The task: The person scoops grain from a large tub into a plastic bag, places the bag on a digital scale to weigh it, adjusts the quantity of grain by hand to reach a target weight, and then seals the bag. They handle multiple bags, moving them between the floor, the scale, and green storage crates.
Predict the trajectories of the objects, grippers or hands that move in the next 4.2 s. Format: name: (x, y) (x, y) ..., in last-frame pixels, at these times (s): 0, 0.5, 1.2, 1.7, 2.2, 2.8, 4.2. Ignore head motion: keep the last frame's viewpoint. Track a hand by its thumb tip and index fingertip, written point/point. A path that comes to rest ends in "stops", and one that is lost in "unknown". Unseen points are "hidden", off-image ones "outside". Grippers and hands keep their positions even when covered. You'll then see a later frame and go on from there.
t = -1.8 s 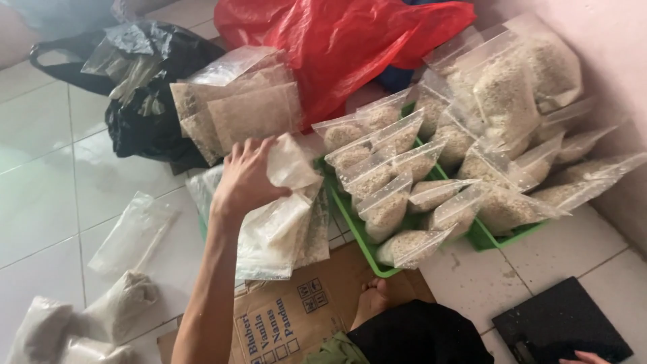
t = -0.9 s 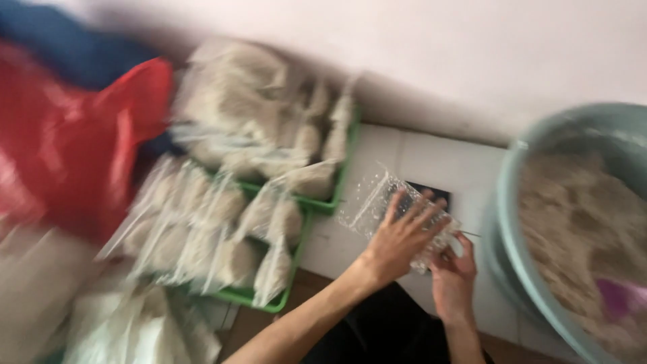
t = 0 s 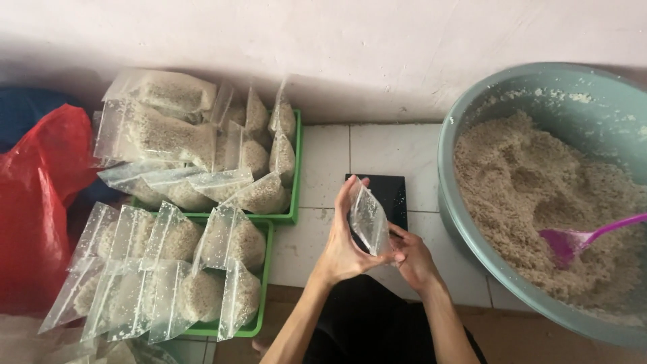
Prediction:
clear zip-top plastic bag: (368, 219) (388, 201) (550, 147) (550, 145) (549, 145) (549, 146) (548, 154)
magenta plastic scoop: (583, 240) (583, 240) (583, 240) (583, 240) (603, 248) (540, 247) outside
left hand: (403, 264)/(353, 175) (426, 230)/(380, 161) (571, 192)/(548, 109) (563, 191)/(539, 112) (562, 191)/(537, 116) (555, 199)/(542, 115) (556, 199)/(534, 127)
right hand: (383, 253)/(382, 222) (396, 230)/(383, 231) (390, 244)/(390, 248) (558, 215)/(558, 207) (626, 267)/(641, 265) (561, 254)/(564, 261) outside

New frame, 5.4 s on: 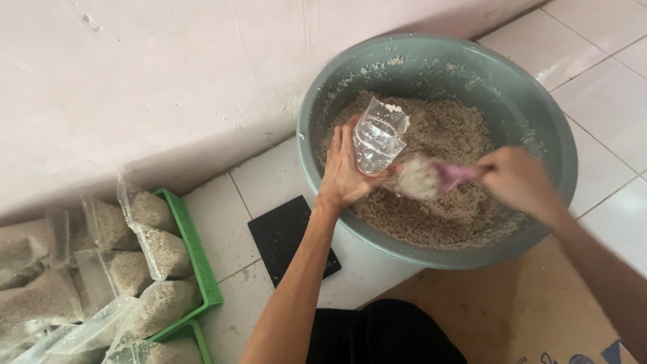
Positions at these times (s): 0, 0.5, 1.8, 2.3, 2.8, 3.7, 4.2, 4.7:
magenta plastic scoop: (445, 176) (434, 98) (417, 214) (416, 189) (442, 95) (427, 85) (432, 76) (423, 175)
right hand: (481, 175)/(469, 173) (467, 81)/(473, 92) (436, 223)/(450, 227) (441, 192)/(444, 192) (486, 80)/(488, 100) (475, 79)/(464, 88) (473, 68)/(472, 69) (448, 178)/(452, 168)

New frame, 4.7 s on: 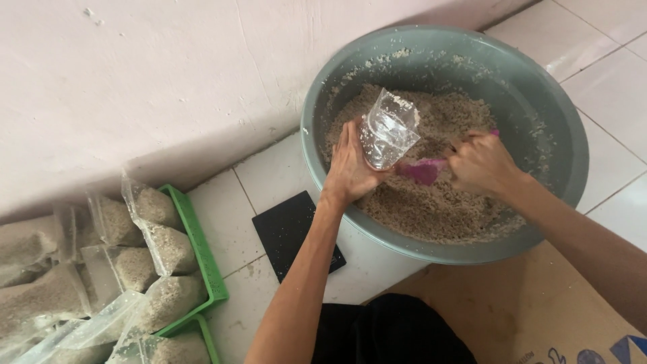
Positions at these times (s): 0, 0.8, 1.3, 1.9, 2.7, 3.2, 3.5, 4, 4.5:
magenta plastic scoop: (429, 169) (467, 151) (430, 94) (489, 174) (437, 197) (484, 92) (436, 102) (473, 110) (432, 203)
right hand: (454, 172)/(458, 162) (493, 142)/(496, 156) (468, 73)/(498, 93) (522, 152)/(531, 167) (462, 188)/(470, 198) (528, 74)/(555, 104) (474, 77)/(505, 95) (499, 113)/(535, 122) (456, 199)/(462, 199)

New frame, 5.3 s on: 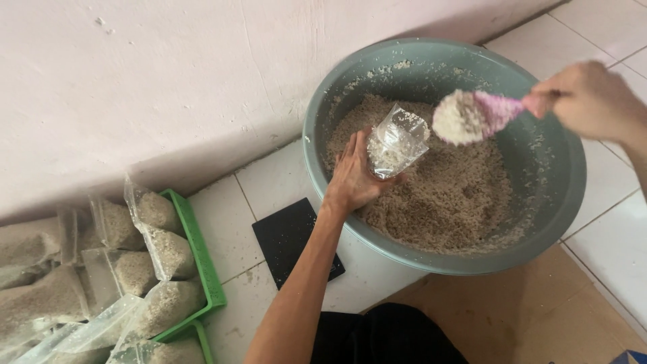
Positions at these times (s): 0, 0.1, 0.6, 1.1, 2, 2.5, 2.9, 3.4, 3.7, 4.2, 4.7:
clear zip-top plastic bag: (397, 143) (397, 142) (381, 157) (396, 144) (399, 143) (398, 144) stops
magenta plastic scoop: (483, 111) (472, 103) (403, 151) (478, 102) (440, 207) (483, 103) (418, 125) (460, 101) (467, 156) (443, 196) (443, 196)
right hand: (535, 97)/(531, 113) (533, 82)/(532, 112) (402, 131)/(416, 136) (511, 85)/(527, 85) (472, 207)/(471, 211) (517, 95)/(539, 119) (452, 116)/(460, 127) (499, 80)/(506, 102) (477, 145)/(516, 163) (414, 114)/(408, 109) (406, 122)/(407, 124)

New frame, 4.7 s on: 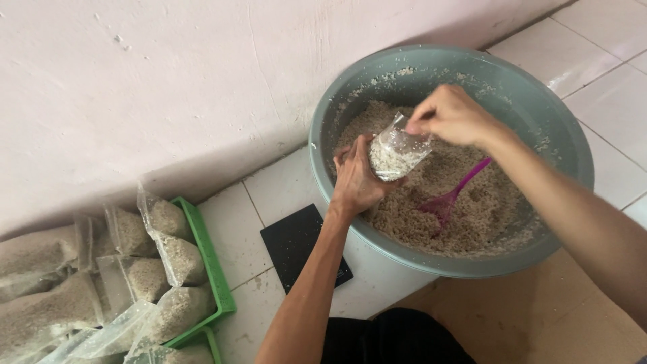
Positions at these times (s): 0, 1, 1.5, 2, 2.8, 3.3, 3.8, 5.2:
clear zip-top plastic bag: (398, 150) (401, 151) (398, 150) (398, 149) (383, 146) (417, 139) (406, 119) (432, 119)
left hand: (406, 185)/(377, 142) (400, 186)/(378, 143) (400, 185)/(376, 143) (399, 184)/(376, 140) (404, 174)/(367, 138) (447, 175)/(415, 125) (440, 146)/(388, 115) (391, 173)/(378, 151)
right hand: (410, 128)/(410, 130) (438, 133)/(441, 123) (444, 184)/(421, 169) (424, 179)/(421, 178) (419, 202)/(409, 143) (397, 204)/(396, 152) (391, 185)/(407, 126) (401, 166)/(427, 121)

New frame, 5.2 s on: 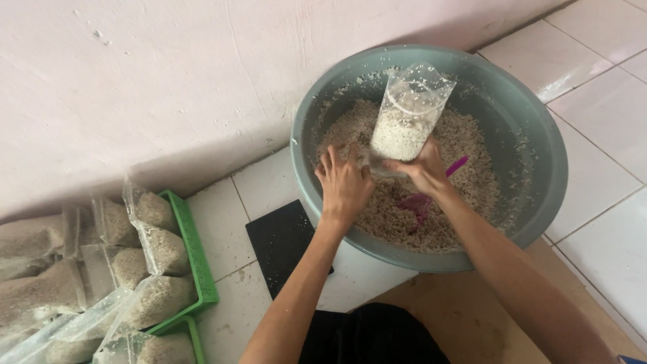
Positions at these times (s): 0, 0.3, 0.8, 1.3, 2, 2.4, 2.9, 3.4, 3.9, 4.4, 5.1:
clear zip-top plastic bag: (409, 116) (413, 115) (417, 123) (425, 121) (318, 197) (296, 237) (299, 237) (300, 237) (301, 237) (285, 241) (285, 241)
left hand: (367, 169)/(357, 147) (363, 167)/(360, 149) (353, 155)/(334, 133) (379, 175)/(361, 141) (282, 241)/(249, 213) (293, 264)/(268, 247) (289, 264)/(265, 246) (273, 275)/(256, 253) (273, 276)/(258, 259) (268, 271)/(257, 258) (266, 272)/(261, 261)
right hand: (378, 162)/(406, 118) (376, 158)/(407, 115) (381, 150)/(410, 170) (380, 155)/(402, 157) (302, 239)/(306, 214) (291, 270)/(292, 238) (299, 270)/(298, 239) (313, 254)/(310, 223) (333, 243)/(330, 223) (316, 256)/(330, 259) (392, 190)/(375, 180)

